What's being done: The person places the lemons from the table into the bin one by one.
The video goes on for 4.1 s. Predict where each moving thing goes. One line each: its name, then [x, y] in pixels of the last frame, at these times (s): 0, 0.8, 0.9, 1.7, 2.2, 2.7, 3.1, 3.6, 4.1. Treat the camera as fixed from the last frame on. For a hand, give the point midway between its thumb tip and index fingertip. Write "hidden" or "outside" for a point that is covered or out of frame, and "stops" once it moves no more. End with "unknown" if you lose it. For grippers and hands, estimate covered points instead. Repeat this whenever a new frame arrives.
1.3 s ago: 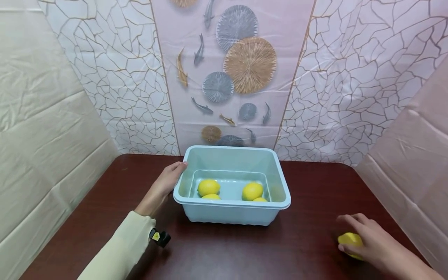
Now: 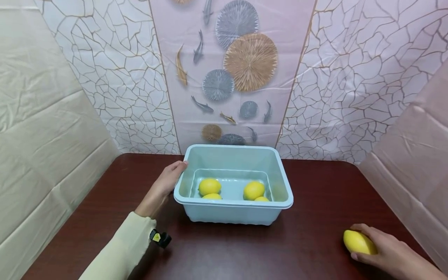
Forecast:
yellow lemon: [360, 243] [358, 243] [357, 241] [355, 236] [353, 223] [337, 204] [329, 195] [320, 188] [310, 177]
right hand: [351, 238] [352, 239] [351, 238] [350, 233] [347, 218] [331, 201] [323, 193] [314, 186] [305, 175]

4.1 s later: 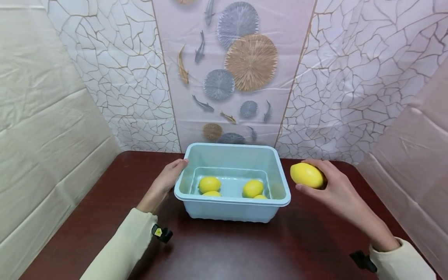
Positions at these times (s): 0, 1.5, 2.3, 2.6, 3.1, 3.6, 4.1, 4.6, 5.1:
yellow lemon: [307, 176] [260, 166] [247, 168] [242, 168] [240, 172] [234, 176] [232, 178] [233, 181] [233, 186]
right hand: [303, 174] [259, 166] [248, 169] [244, 169] [241, 173] [236, 176] [235, 179] [235, 182] [235, 185]

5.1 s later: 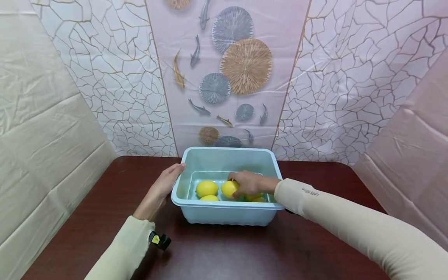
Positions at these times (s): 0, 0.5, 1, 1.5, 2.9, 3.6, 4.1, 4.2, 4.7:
right hand: [232, 189] [232, 191] [233, 189] [237, 180] [285, 168] [282, 173] stops

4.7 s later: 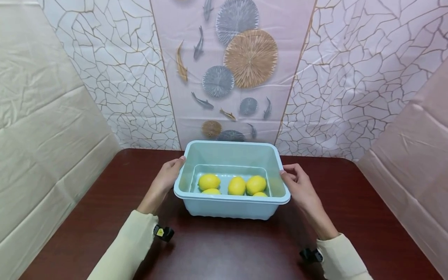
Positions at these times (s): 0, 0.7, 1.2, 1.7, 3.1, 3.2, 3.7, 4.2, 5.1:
yellow lemon: [237, 187] [237, 188] [226, 191] [210, 192] [169, 193] [168, 194] [167, 194] [168, 194] [171, 198]
light blue plastic bin: [232, 180] [232, 181] [219, 184] [198, 186] [150, 190] [149, 190] [149, 190] [150, 191] [156, 194]
left hand: [191, 160] [190, 162] [181, 167] [159, 166] [104, 178] [103, 178] [101, 178] [103, 180] [108, 180]
right hand: [285, 168] [285, 169] [273, 175] [255, 176] [211, 180] [211, 180] [211, 179] [209, 178] [214, 182]

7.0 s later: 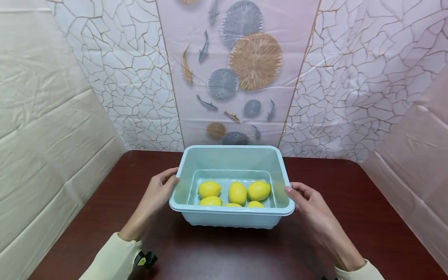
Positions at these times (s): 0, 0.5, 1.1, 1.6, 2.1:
left hand: [184, 171] [193, 170] stops

